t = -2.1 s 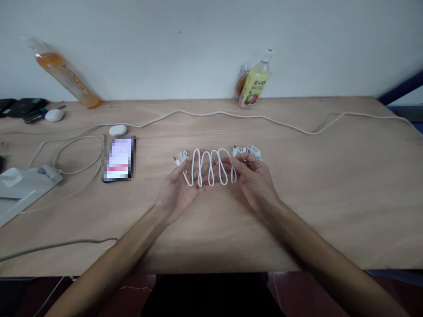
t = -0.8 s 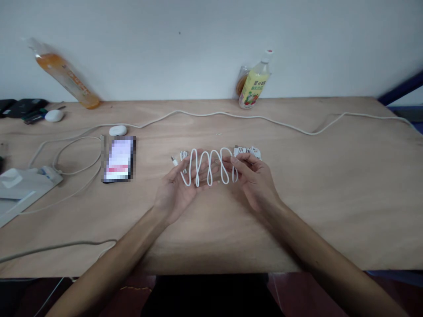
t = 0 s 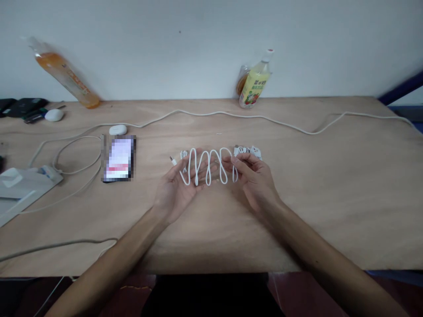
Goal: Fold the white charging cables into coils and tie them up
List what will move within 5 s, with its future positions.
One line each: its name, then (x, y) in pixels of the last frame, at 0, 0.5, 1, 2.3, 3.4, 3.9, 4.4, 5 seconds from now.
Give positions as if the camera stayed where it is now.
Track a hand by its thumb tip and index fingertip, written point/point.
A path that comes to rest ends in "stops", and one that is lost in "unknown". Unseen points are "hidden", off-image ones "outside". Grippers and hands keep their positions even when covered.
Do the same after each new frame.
left hand: (187, 159)/(199, 147) (188, 159)/(197, 146) (186, 159)/(196, 145) (188, 160)/(201, 152) (189, 161)/(198, 160) (188, 160)/(195, 163) (187, 159)/(195, 160) (185, 157)/(193, 156)

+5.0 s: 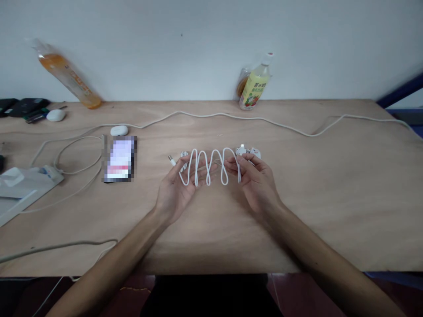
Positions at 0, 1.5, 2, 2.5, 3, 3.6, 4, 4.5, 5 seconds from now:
white charging cable: (210, 167) (210, 182) (207, 183) (205, 183) (218, 203) (221, 189) (214, 192) (226, 192) (219, 189)
left hand: (186, 157)/(194, 157) (225, 186)/(220, 176) (231, 200)/(222, 184) (227, 198)/(223, 188) (225, 217)/(235, 202) (223, 180)/(220, 197) (220, 177)/(209, 203) (217, 184)/(217, 199) (217, 185)/(218, 196)
right hand: (234, 156)/(239, 160) (212, 176)/(217, 177) (209, 181)/(216, 181) (214, 181)/(216, 171) (209, 194)/(212, 197) (221, 174)/(227, 192) (215, 182)/(217, 193) (218, 178)/(222, 198) (223, 174)/(228, 195)

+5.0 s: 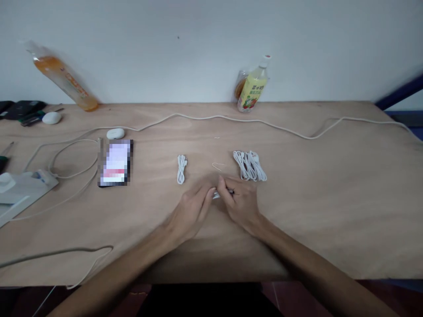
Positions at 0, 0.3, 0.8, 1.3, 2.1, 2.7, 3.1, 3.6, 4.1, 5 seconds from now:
white charging cable: (217, 194) (217, 196) (218, 188) (217, 191) (219, 191) (223, 190) (221, 188) (224, 188) (221, 193) (217, 187)
left hand: (214, 190)/(215, 201) (214, 191)/(212, 201) (215, 181)/(216, 194) (215, 180)/(214, 199) (216, 183)/(217, 199) (220, 188)/(224, 196) (220, 190)/(219, 196) (213, 187)/(216, 187) (225, 192)/(231, 201) (217, 187)/(216, 188)
right hand: (220, 179)/(225, 200) (215, 180)/(222, 203) (218, 173)/(224, 194) (219, 177)/(224, 195) (220, 178)/(228, 196) (220, 175)/(227, 194) (220, 175)/(229, 193) (218, 173)/(230, 193) (223, 177)/(228, 197) (218, 176)/(219, 194)

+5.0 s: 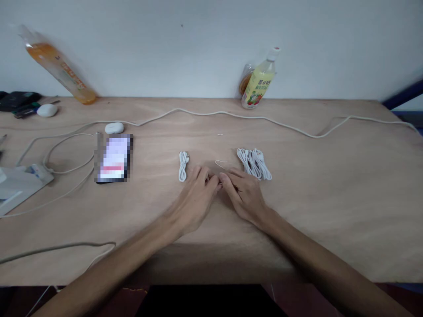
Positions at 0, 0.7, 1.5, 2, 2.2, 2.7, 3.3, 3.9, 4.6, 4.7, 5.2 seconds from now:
white charging cable: (220, 185) (222, 186) (225, 188) (225, 193) (225, 192) (224, 193) (224, 191) (222, 174) (214, 166) (213, 165) (215, 172)
thin white twist tie: (221, 164) (221, 164) (221, 164) (221, 164) (221, 164) (221, 164) (221, 164) (221, 164) (227, 157) (229, 156) (235, 151)
left hand: (220, 185)/(218, 187) (226, 188)/(220, 205) (224, 191)/(222, 193) (226, 191)/(221, 191) (225, 190)/(222, 190) (220, 190)/(220, 189) (222, 192)/(220, 198) (213, 180)/(213, 189) (206, 174)/(205, 186) (206, 173)/(205, 185) (207, 178)/(209, 186)
right hand: (221, 174)/(221, 192) (220, 180)/(226, 194) (227, 173)/(226, 193) (225, 173)/(228, 197) (224, 174)/(227, 198) (222, 175)/(227, 199) (221, 176)/(221, 194) (251, 158)/(236, 160) (224, 165)/(223, 167) (224, 165)/(223, 167) (233, 158)/(233, 163)

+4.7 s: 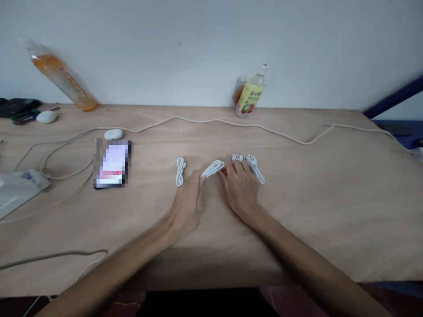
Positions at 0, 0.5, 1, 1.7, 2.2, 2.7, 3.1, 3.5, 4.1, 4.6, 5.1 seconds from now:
white charging cable: (210, 171) (212, 178) (212, 180) (209, 174) (207, 171) (208, 172) (208, 172) (210, 174) (210, 175) stops
thin white twist tie: (224, 161) (229, 157) (210, 172) (207, 181) (205, 180) (204, 181) stops
right hand: (220, 171)/(219, 173) (228, 164)/(228, 169) (214, 176)/(212, 181) (208, 180)/(205, 188) (206, 182)/(207, 188) (208, 184)/(207, 188) (213, 182)/(212, 182) (206, 184)/(206, 187) (205, 185)/(208, 187) (207, 181)/(210, 192) (211, 184)/(208, 194)

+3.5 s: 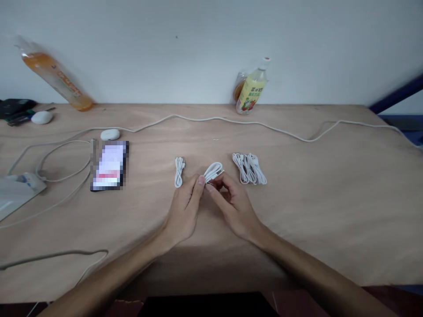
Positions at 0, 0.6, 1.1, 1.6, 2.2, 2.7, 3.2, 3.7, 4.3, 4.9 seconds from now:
white charging cable: (210, 175) (209, 176) (210, 177) (209, 179) (209, 183) (208, 180) (205, 187) (204, 199) (217, 187) (213, 186)
thin white twist tie: (206, 183) (205, 184) (206, 183) (207, 184) hidden hidden hidden (206, 189) (210, 187) (215, 185)
left hand: (206, 176)/(203, 196) (205, 176)/(200, 197) (205, 179)/(206, 200) (205, 181)/(207, 188) (215, 188)/(217, 173) (210, 183)/(212, 179) (212, 178)/(208, 170) (212, 178)/(212, 176) (212, 189)/(220, 179) (217, 190)/(212, 165)
right hand: (205, 186)/(205, 188) (204, 186)/(207, 189) (206, 183)/(210, 194) (211, 186)/(207, 195) (215, 181)/(215, 193) (210, 186)/(210, 196) (208, 189)/(209, 199) (209, 191)/(208, 201) (214, 177)/(220, 188) (213, 179)/(222, 193)

